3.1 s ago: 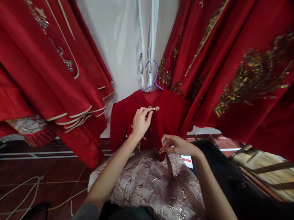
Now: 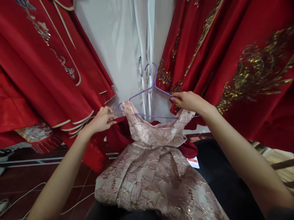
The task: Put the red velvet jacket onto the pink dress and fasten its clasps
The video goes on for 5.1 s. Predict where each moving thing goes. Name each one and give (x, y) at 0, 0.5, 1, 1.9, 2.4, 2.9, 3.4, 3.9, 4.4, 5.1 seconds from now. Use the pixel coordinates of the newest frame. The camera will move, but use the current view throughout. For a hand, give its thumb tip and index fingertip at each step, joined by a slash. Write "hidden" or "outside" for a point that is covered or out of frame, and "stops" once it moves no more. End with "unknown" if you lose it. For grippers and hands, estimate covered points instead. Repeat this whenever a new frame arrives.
red velvet jacket: (119, 133) (124, 131) (121, 132) (133, 145) (131, 144) (130, 147) (134, 147) (121, 135) (117, 138) (119, 131)
pink brocade dress: (154, 170) (155, 169) (156, 169) (159, 178) (157, 178) (157, 176) (157, 176) (156, 170) stops
left hand: (117, 123)/(115, 122) (129, 107)/(131, 107) (124, 105)/(124, 104) (151, 125)/(154, 126) (144, 125)/(145, 126) (147, 127)/(149, 127) (154, 128)/(155, 130) (116, 110)/(116, 111) (115, 114)/(115, 116) (120, 109)/(120, 108)
right hand: (173, 99)/(171, 99) (189, 106)/(187, 102) (200, 103)/(199, 102) (207, 128)/(206, 126) (219, 113)/(218, 112) (203, 105)/(202, 105) (174, 102)/(172, 101) (185, 96)/(184, 97) stops

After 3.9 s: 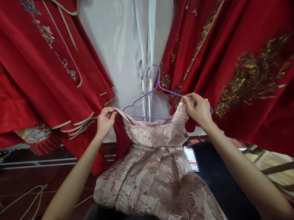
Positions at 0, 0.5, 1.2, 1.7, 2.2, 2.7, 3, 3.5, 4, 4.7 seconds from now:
red velvet jacket: (121, 136) (116, 139) (119, 132) (123, 130) (116, 131) (135, 103) (140, 104) (141, 108) (152, 104) (153, 110)
pink brocade dress: (155, 171) (154, 172) (157, 169) (158, 166) (160, 169) (161, 167) (152, 170) stops
left hand: (116, 112)/(116, 112) (115, 116)/(114, 117) (120, 110)/(119, 109) (131, 104)/(132, 104) (110, 112)/(110, 114) (130, 88)/(129, 88) (134, 86)/(133, 87) (131, 88)/(130, 90) (121, 90)/(120, 92) (119, 109)/(119, 104)
right hand: (184, 98)/(183, 100) (183, 98)/(182, 100) (184, 97)/(183, 99) (182, 98)/(180, 100) (180, 101)/(178, 103) (180, 98)/(180, 103) (164, 110)/(163, 113) (156, 122)/(157, 122) (185, 86)/(178, 77) (192, 111)/(197, 108)

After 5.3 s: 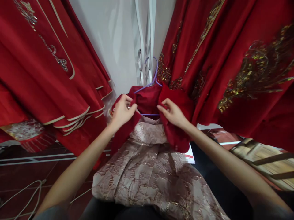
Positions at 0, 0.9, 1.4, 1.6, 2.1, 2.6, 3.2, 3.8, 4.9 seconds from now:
red velvet jacket: (151, 107) (151, 120) stops
left hand: (136, 105)/(133, 103) (148, 119)/(147, 111) (151, 120)/(148, 116) (153, 119)/(150, 116) (152, 119)/(151, 116) (153, 118)/(153, 115) (152, 118)/(153, 115) (154, 115)/(157, 114) (138, 127)/(134, 125)
right hand: (158, 106)/(163, 108) (152, 116)/(153, 113) (153, 116)/(153, 113) (154, 116)/(154, 114) (153, 117)/(155, 113) (154, 116)/(154, 111) (155, 118)/(161, 107) (167, 132)/(170, 127) (148, 138)/(149, 136)

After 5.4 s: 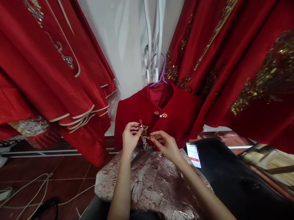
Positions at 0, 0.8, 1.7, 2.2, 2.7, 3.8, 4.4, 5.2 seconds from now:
left hand: (142, 128)/(138, 125) (144, 125)/(144, 124) (145, 126)/(147, 125) (150, 136)/(152, 136) (153, 139)/(151, 141) (151, 141)/(149, 140) (155, 142)/(154, 139) (151, 141)/(152, 138)
right hand: (152, 139)/(150, 136) (148, 127)/(147, 124) (147, 130)/(149, 119) (158, 138)/(160, 133) (159, 142)/(161, 137) (158, 142)/(155, 136) (157, 140)/(154, 137) (158, 139)/(153, 139)

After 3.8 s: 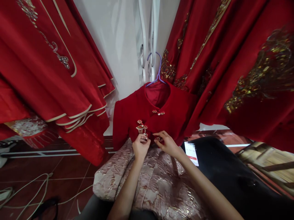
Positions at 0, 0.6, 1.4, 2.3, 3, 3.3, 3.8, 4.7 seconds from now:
left hand: (148, 140)/(147, 139) (152, 141)/(151, 138) (148, 140)/(149, 137) (149, 140)/(149, 140) (150, 141)/(148, 138) (151, 140)/(148, 138) (140, 128)/(140, 126) (149, 125)/(147, 121)
right hand: (155, 141)/(152, 135) (154, 139)/(151, 136) (155, 138)/(150, 138) (153, 140)/(154, 138) (154, 142)/(154, 139) (155, 143)/(155, 139) (158, 150)/(158, 146) (166, 155)/(163, 151)

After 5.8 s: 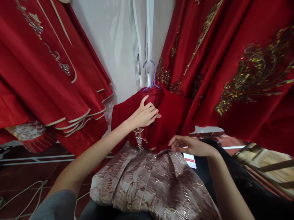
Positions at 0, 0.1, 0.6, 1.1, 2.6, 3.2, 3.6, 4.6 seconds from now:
red velvet jacket: (155, 125) (155, 125) (154, 125) (152, 108) (111, 126) (112, 135) (119, 134) (116, 131)
pink brocade dress: (148, 182) (148, 182) (148, 182) (148, 182) (149, 169) stops
left hand: (155, 116)/(158, 117) (155, 117)/(160, 118) (157, 115)/(155, 115) (127, 114)/(127, 106) (99, 102)/(103, 101) (103, 120)/(104, 120) (124, 110)/(125, 110) (112, 105)/(110, 104)
right hand: (173, 150)/(170, 147) (174, 148)/(170, 146) (168, 142)/(166, 140) (161, 112)/(173, 102) (183, 102)/(181, 97) (188, 105)/(184, 103) (186, 107)/(183, 104) (198, 107)/(198, 107)

